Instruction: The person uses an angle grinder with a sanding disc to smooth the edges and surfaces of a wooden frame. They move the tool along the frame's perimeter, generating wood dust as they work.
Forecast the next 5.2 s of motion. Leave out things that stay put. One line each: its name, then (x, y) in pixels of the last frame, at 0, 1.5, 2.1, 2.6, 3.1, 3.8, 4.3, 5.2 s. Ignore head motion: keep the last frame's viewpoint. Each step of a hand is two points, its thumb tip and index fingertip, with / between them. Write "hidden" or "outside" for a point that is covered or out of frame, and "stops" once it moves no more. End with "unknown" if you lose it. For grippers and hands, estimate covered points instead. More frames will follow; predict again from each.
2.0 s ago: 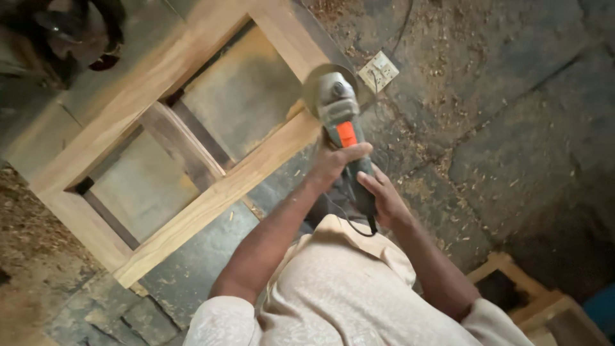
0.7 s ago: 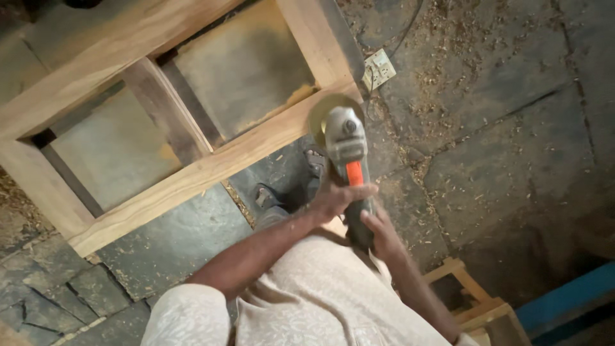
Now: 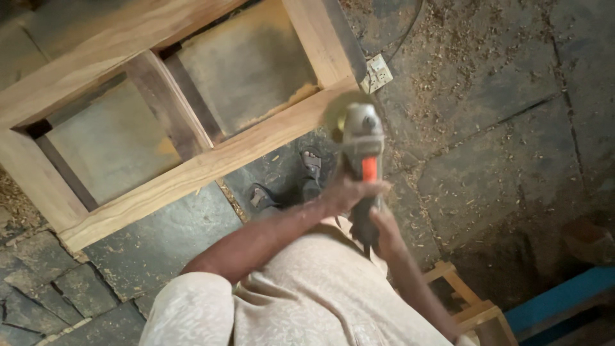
angle grinder with sanding disc: (365, 161) (233, 163) (166, 182) (122, 194) (167, 173) (210, 149) (251, 126) (368, 52)
left hand: (387, 186)/(368, 142) (240, 180)/(217, 151) (163, 196)/(151, 180) (111, 198)/(111, 189) (151, 182)/(148, 169) (206, 157)/(185, 145) (248, 134)/(227, 122) (384, 49)/(349, 24)
right hand: (374, 209)/(359, 198) (271, 186)/(266, 190) (208, 193)/(219, 199) (154, 195)/(175, 194) (202, 178)/(222, 171) (255, 160)/(264, 153) (296, 142)/(302, 141) (408, 79)/(396, 91)

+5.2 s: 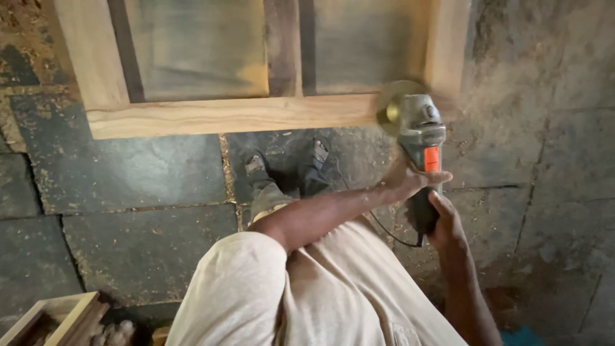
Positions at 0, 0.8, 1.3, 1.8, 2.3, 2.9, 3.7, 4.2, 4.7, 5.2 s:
angle grinder with sanding disc: (423, 157) (184, 169) (161, 167) (194, 158) (203, 157) (267, 168) (390, 178) (310, 168) (114, 163) (287, 184)
left hand: (450, 173)/(424, 131) (182, 182)/(170, 159) (157, 174)/(143, 161) (198, 165)/(183, 152) (211, 165)/(196, 147) (283, 184)/(259, 157) (413, 203)/(390, 161) (321, 190)/(313, 163) (132, 173)/(143, 160) (302, 207)/(302, 189)
right hand: (436, 190)/(418, 190) (229, 190)/(234, 178) (200, 189)/(208, 168) (238, 181)/(243, 163) (246, 182)/(249, 161) (299, 200)/(299, 186) (394, 216)/(379, 208) (317, 203)/(309, 195) (144, 208)/(151, 186) (286, 232)/(287, 209)

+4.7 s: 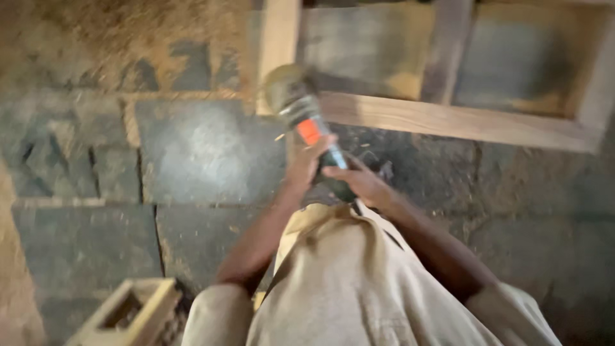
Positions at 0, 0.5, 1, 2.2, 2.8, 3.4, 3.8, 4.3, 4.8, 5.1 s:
angle grinder with sanding disc: (308, 131) (462, 159) (578, 191) (382, 150) (356, 105) (417, 95) (447, 109) (497, 117) (564, 105) (455, 111)
left hand: (331, 137)/(331, 131) (479, 181)/(474, 166) (606, 215)/(594, 198) (403, 163)/(376, 139) (378, 105)/(349, 96) (449, 91)/(408, 88) (484, 107)/(436, 98) (543, 121)/(489, 103) (612, 117)/(567, 85) (491, 116)/(450, 95)
right hand: (327, 172)/(323, 157) (463, 202)/(447, 188) (557, 230)/(533, 221) (402, 185)/(391, 186) (390, 130)/(385, 137) (457, 119)/(445, 124) (482, 139)/(471, 144) (529, 154)/(513, 155) (579, 149)/(544, 152) (477, 148)/(464, 144)

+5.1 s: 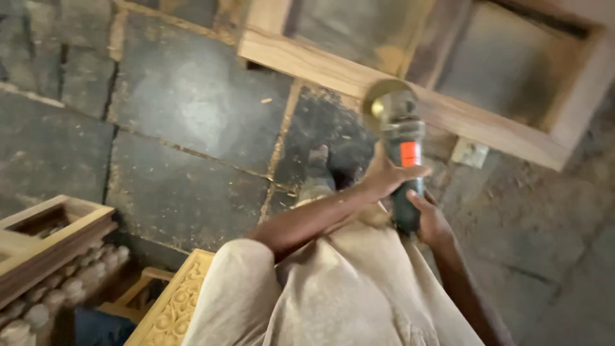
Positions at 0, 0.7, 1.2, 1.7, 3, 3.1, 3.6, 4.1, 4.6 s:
angle grinder with sanding disc: (404, 152) (368, 141) (457, 180) (480, 186) (328, 116) (334, 119) (361, 124) (372, 128) (383, 131)
left hand: (427, 168)/(404, 136) (391, 154)/(369, 132) (487, 200)/(458, 166) (506, 208)/(488, 183) (343, 118)/(334, 117) (350, 121)/(341, 121) (379, 126)/(360, 117) (394, 130)/(372, 119) (403, 137)/(384, 127)
right hand: (410, 190)/(402, 183) (380, 181)/(373, 178) (460, 222)/(451, 215) (484, 224)/(463, 221) (360, 147)/(362, 132) (365, 150)/(367, 135) (392, 156)/(396, 146) (402, 160)/(405, 151) (416, 165)/(417, 166)

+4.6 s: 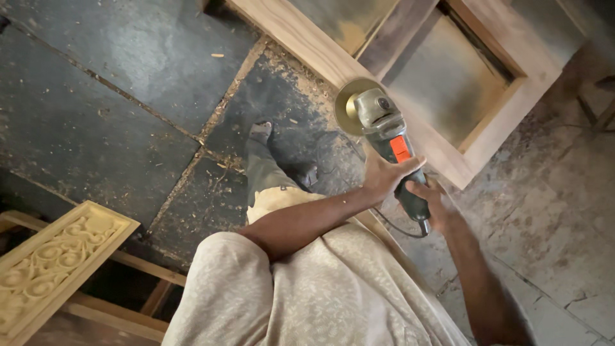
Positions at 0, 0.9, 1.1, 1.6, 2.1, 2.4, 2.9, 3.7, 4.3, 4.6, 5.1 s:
angle grinder with sanding disc: (392, 147) (405, 156) (427, 159) (418, 145) (279, 56) (212, 25) (303, 94) (401, 207) (414, 215) (398, 195) (405, 195)
left hand: (421, 160)/(397, 145) (433, 169)/(408, 148) (450, 176)/(432, 157) (436, 166)/(426, 154) (299, 69)/(281, 46) (235, 40)/(225, 16) (319, 113)/(309, 92) (399, 228)/(402, 208) (412, 232)/(411, 220) (392, 211)/(391, 199) (398, 211)/(399, 202)
right hand: (410, 183)/(404, 182) (415, 194)/(405, 195) (426, 194)/(415, 193) (406, 178)/(391, 174) (277, 107)/(273, 108) (220, 85)/(228, 78) (294, 136)/(293, 124) (379, 229)/(373, 217) (393, 231)/(383, 218) (377, 217)/(366, 204) (382, 217)/(371, 204)

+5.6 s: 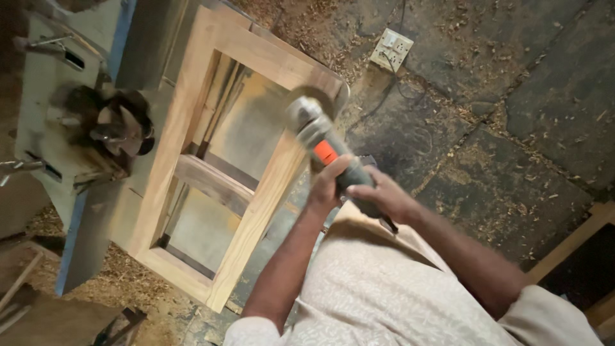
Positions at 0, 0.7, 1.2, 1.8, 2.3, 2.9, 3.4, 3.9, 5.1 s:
angle grinder with sanding disc: (325, 149) (355, 103) (348, 129) (319, 177) (285, 217) (255, 257) (347, 126) (347, 110) (281, 209)
left hand: (346, 160)/(337, 146) (377, 108)/(362, 100) (370, 131)/(358, 125) (338, 179)/(320, 168) (296, 222)/(277, 211) (267, 259)/(257, 252) (371, 134)/(359, 128) (372, 111)/(353, 105) (295, 211)/(280, 201)
right hand: (350, 190)/(350, 178) (386, 135)/(378, 131) (384, 157)/(378, 152) (353, 200)/(349, 196) (319, 232)/(319, 233) (290, 269)/(290, 256) (381, 157)/(373, 153) (384, 141)/(376, 137) (317, 225)/(317, 221)

